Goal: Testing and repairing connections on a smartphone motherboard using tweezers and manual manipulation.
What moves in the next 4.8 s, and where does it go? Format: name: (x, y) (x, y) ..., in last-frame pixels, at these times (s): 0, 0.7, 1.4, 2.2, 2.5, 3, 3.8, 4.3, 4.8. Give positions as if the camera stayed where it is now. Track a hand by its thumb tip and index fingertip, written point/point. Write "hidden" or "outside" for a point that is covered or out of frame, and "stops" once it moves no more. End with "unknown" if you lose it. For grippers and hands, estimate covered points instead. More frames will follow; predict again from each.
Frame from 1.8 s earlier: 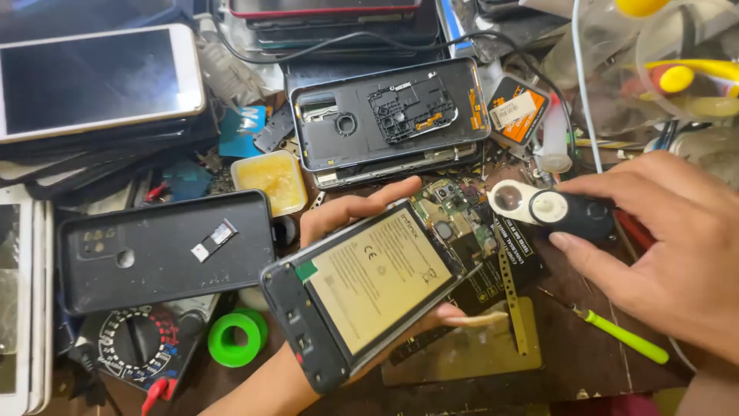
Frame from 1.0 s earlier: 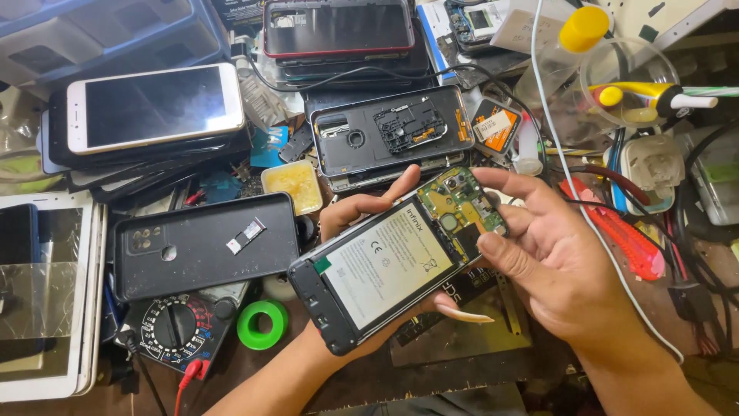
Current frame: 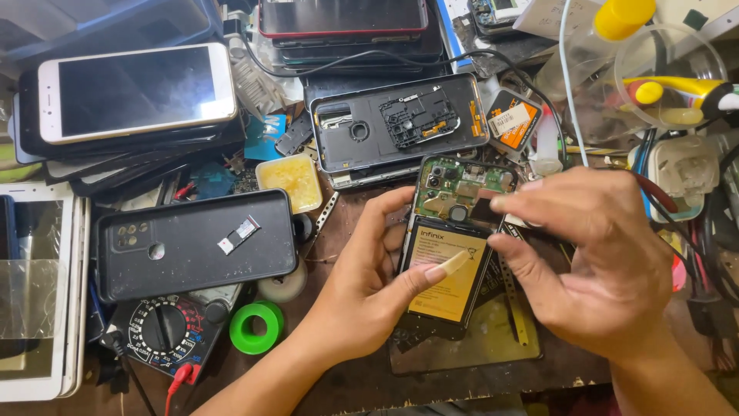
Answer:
left hand: (439, 265)/(425, 196) (437, 265)/(424, 196) (440, 261)/(422, 199) (424, 242)/(424, 202) (429, 248)/(429, 209) stops
right hand: (493, 235)/(511, 203) (482, 237)/(475, 234) (481, 232)/(497, 215) (475, 231)/(493, 212) (457, 237)/(475, 220) (468, 227)/(482, 209) (460, 234)/(460, 231) (466, 230)/(496, 235) (467, 225)/(495, 228)

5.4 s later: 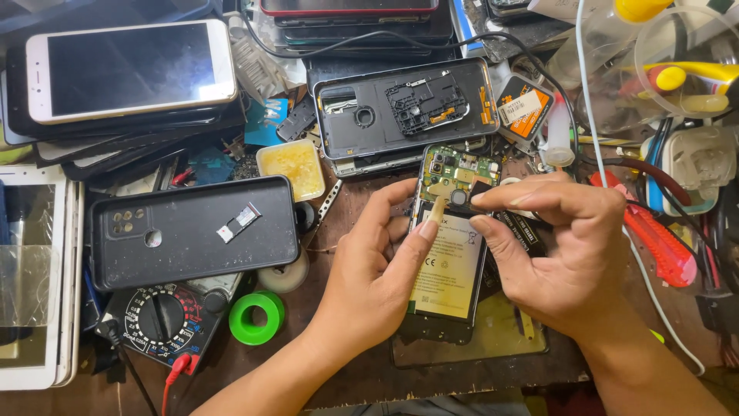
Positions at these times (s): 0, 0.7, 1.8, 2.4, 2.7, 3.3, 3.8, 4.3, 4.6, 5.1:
opened Infinix smartphone with exposed motherboard: (450, 243) (447, 246) (444, 251) (455, 237) (456, 236) (453, 237) (442, 217) (460, 214) (470, 277) (435, 270)
left hand: (431, 228)/(428, 191) (433, 232)/(429, 183) (435, 225)/(432, 184) (447, 250)/(428, 177) (448, 249)/(428, 178) (428, 230)/(426, 176) (427, 238)/(394, 182) (273, 229)/(381, 159) (354, 210)/(446, 227) (380, 236)/(449, 192)
right hand: (475, 219)/(518, 207) (483, 213)/(516, 194) (499, 202)/(533, 177) (510, 216)/(553, 191) (499, 222)/(546, 197) (493, 218)/(539, 197) (486, 282)/(531, 204) (550, 197)/(592, 142) (532, 211)/(554, 149) (489, 216)/(490, 199)

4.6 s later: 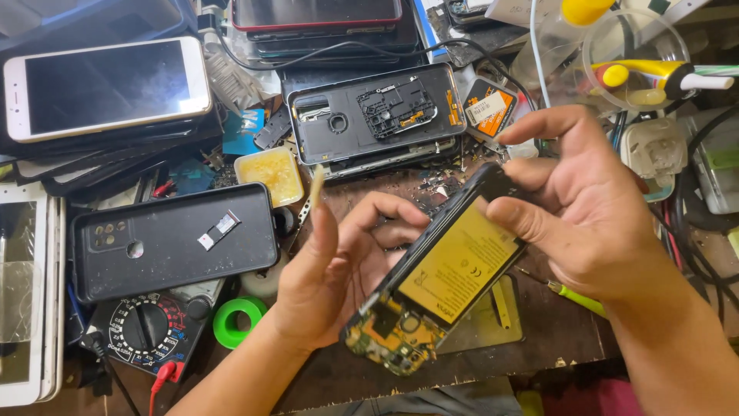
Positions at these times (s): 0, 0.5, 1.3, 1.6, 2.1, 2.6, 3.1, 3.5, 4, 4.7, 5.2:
opened Infinix smartphone with exposed motherboard: (439, 268) (407, 264) (426, 283) (424, 284) (416, 275) (422, 280) (424, 282) (420, 280) (412, 276) (408, 280) (411, 286)
left hand: (324, 209)/(416, 223) (351, 233)/(421, 190) (439, 264)/(422, 177) (437, 261)/(420, 177) (405, 240)/(406, 171) (415, 264)/(409, 170) (424, 251)/(417, 170) (418, 254)/(421, 179) (400, 240)/(408, 174) (385, 241)/(407, 176) (398, 247)/(422, 183)
right hand: (493, 204)/(512, 146) (454, 211)/(454, 194) (460, 213)/(464, 217) (454, 212)/(460, 213) (468, 209)/(463, 192) (451, 216)/(449, 198) (453, 214)/(450, 205) (467, 208)/(463, 203) (471, 213)/(459, 194) (453, 215)/(441, 202) (490, 189)/(487, 183)

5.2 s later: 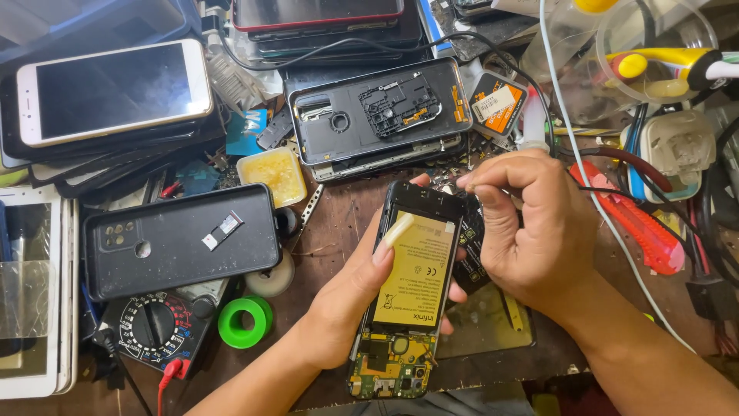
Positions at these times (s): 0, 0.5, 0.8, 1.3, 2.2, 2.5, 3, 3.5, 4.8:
opened Infinix smartphone with exposed motherboard: (406, 289) (390, 287) (386, 294) (400, 315) (420, 200) (406, 210) (398, 214) (428, 262) (416, 280)
left hand: (390, 250)/(420, 182) (330, 222)/(411, 180) (301, 221)/(423, 185) (315, 213)/(460, 264) (274, 227)/(413, 191) (409, 250)/(411, 225) (399, 254)/(399, 210) (417, 267)/(418, 190) (404, 247)/(410, 174)
right hand: (489, 188)/(487, 182) (523, 158)/(517, 162) (511, 178)/(509, 165) (438, 273)/(419, 212) (501, 183)/(512, 146) (468, 215)/(457, 163) (463, 229)/(451, 184) (448, 232)/(462, 202) (462, 214)/(498, 173)

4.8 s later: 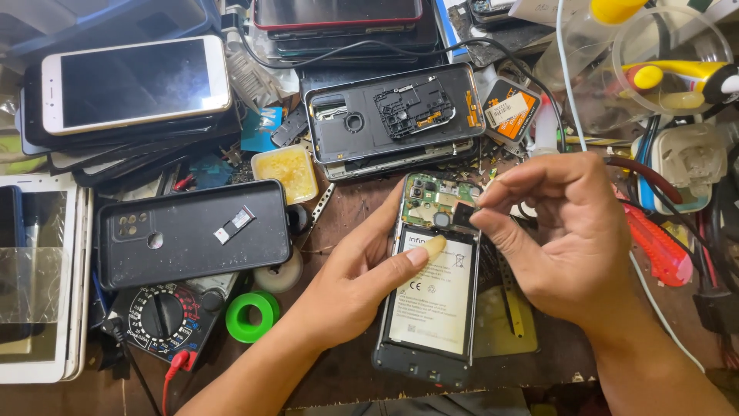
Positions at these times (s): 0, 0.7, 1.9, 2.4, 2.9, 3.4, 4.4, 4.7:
opened Infinix smartphone with exposed motherboard: (432, 281) (422, 281) (424, 288) (424, 278) (438, 263) (443, 257) (439, 257) (437, 257)
perforated metal tweezers: (512, 300) (512, 300) (495, 274) (520, 277) (548, 281) hidden hidden hidden
left hand: (423, 247)/(428, 177) (421, 245)/(430, 187) (429, 287)/(425, 203) (427, 281)/(423, 192) (441, 282)/(420, 210) (459, 308)/(439, 277) (459, 307)/(444, 273) (459, 308)/(444, 272)
right hand: (479, 217)/(517, 178) (491, 216)/(519, 170) (492, 279)/(515, 266) (507, 281)/(519, 274) (572, 285)/(569, 279) (545, 298)/(494, 273) (519, 289)/(480, 263) (525, 299)/(468, 262)

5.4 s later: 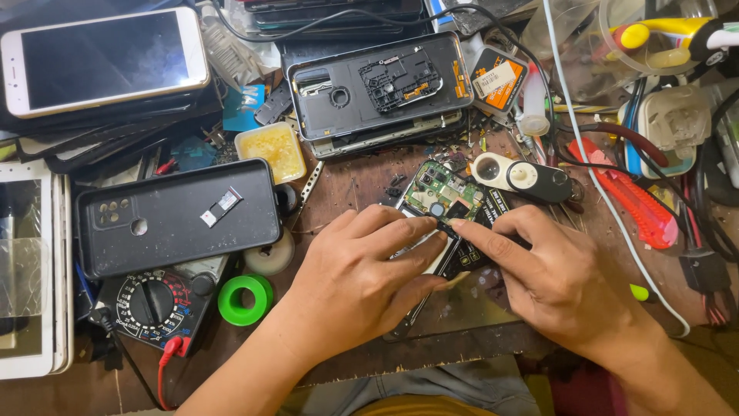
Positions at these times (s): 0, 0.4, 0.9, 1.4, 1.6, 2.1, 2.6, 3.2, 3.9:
right hand: (520, 251)/(458, 224) (515, 250)/(458, 225) (516, 266)/(460, 225) (517, 271)/(461, 224) (516, 252)/(464, 220) (514, 241)/(466, 220) (515, 246)/(467, 218) (511, 262)/(450, 215) (496, 249)/(447, 217)

